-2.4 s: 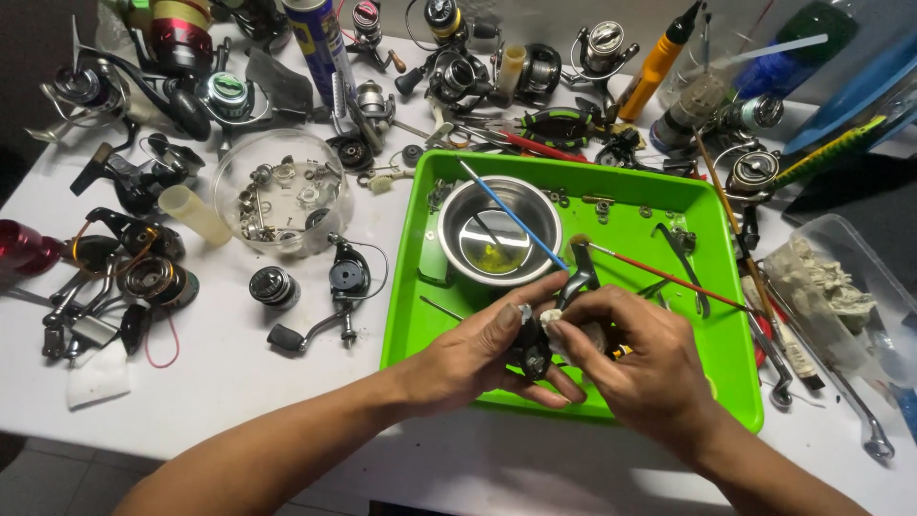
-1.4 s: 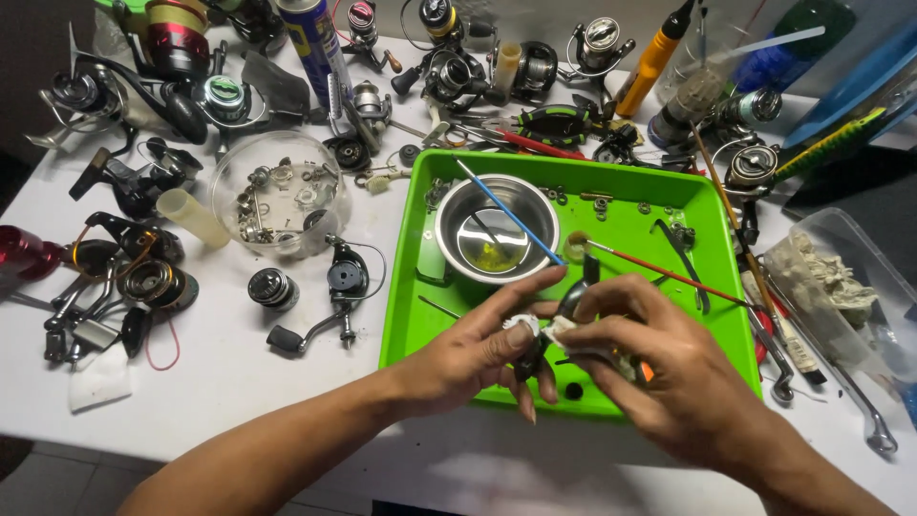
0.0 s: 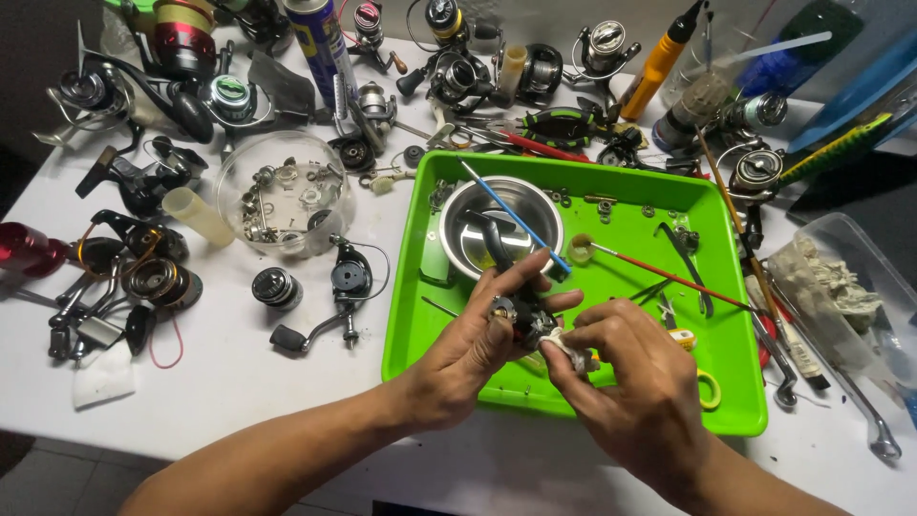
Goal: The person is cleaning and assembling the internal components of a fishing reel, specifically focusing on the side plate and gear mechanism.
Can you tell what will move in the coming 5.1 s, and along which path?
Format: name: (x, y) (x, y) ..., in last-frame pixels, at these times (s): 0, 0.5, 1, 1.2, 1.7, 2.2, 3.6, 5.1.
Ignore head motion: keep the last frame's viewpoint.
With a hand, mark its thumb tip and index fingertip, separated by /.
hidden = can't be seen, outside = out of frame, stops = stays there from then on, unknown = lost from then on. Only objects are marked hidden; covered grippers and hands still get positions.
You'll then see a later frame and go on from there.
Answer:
black fishing reel body: (521, 312) (513, 307) (523, 321) (540, 371) (548, 346) (576, 352) (555, 342) (569, 363)
crumpled white cloth: (562, 345) (568, 344) (559, 375) (546, 435) (539, 406) (503, 310) (487, 273) (534, 325)
left hand: (503, 325)/(543, 257) (470, 294)/(546, 253) (492, 309)/(567, 286) (513, 352)/(593, 348) (504, 303)/(567, 296) (507, 316)/(537, 273) (484, 269)/(497, 336) (527, 321)/(534, 352)
right hand: (544, 342)/(570, 346) (562, 343)/(561, 317) (605, 344)/(600, 315) (616, 289)/(606, 245) (629, 274)/(610, 306) (650, 263)/(620, 290) (641, 288)/(619, 289) (629, 277)/(619, 265)

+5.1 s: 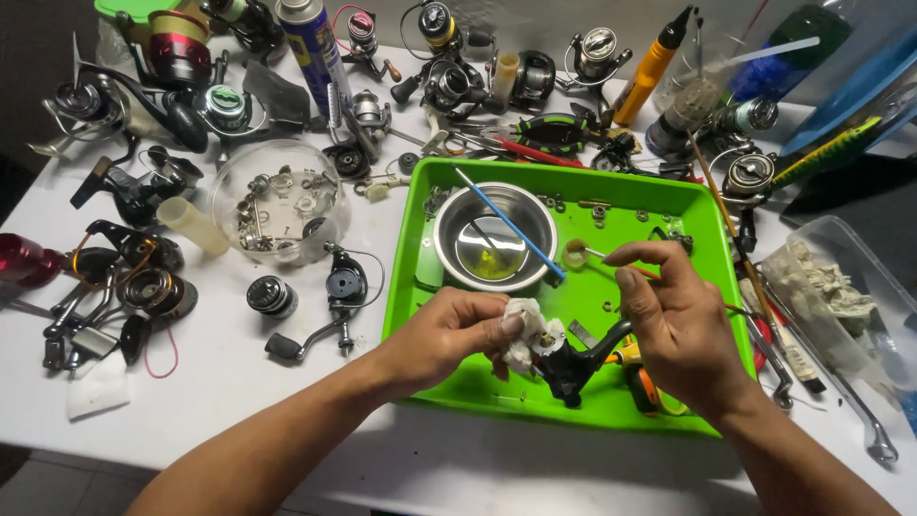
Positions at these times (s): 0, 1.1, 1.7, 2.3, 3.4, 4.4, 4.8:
black fishing reel body: (563, 367) (554, 365) (547, 362) (547, 347) (562, 337) (556, 336) (632, 286)
crumpled white cloth: (527, 330) (519, 310) (578, 343) (564, 372) (543, 379) (511, 343) (499, 323)
left hand: (520, 326)/(528, 356) (512, 305)/(526, 297) (526, 355)/(562, 338) (532, 373)/(565, 346) (528, 367)/(527, 352) (522, 356)/(536, 339) (500, 337)/(504, 317)
right hand: (621, 280)/(612, 269) (635, 277)/(611, 264) (613, 268)/(587, 260) (628, 261)/(612, 245) (656, 270)/(647, 245) (643, 274)/(641, 245) (758, 221)/(743, 202)

